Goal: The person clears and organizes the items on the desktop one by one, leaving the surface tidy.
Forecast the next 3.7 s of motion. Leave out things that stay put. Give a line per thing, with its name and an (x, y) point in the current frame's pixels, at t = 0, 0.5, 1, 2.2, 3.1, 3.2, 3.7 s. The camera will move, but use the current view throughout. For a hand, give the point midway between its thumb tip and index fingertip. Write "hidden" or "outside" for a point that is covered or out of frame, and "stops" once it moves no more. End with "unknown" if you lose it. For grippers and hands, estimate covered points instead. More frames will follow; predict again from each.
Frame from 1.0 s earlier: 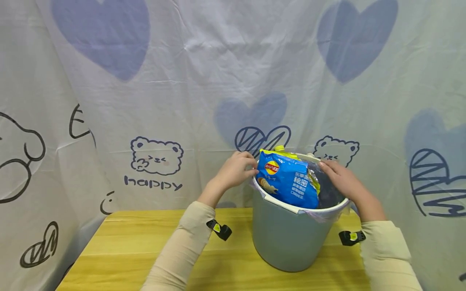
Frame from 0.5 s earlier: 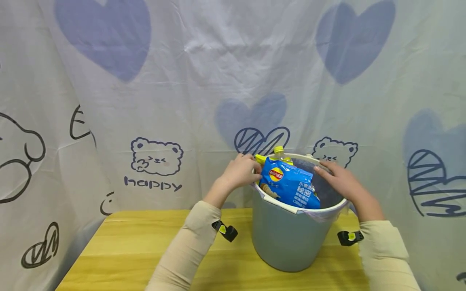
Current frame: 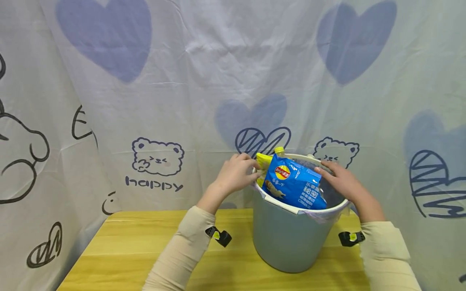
left hand: (257, 171) (248, 172) (233, 183) (196, 214) (180, 236) (180, 237) unknown
right hand: (312, 165) (312, 165) (311, 165) (327, 167) (340, 213) (337, 218) unknown

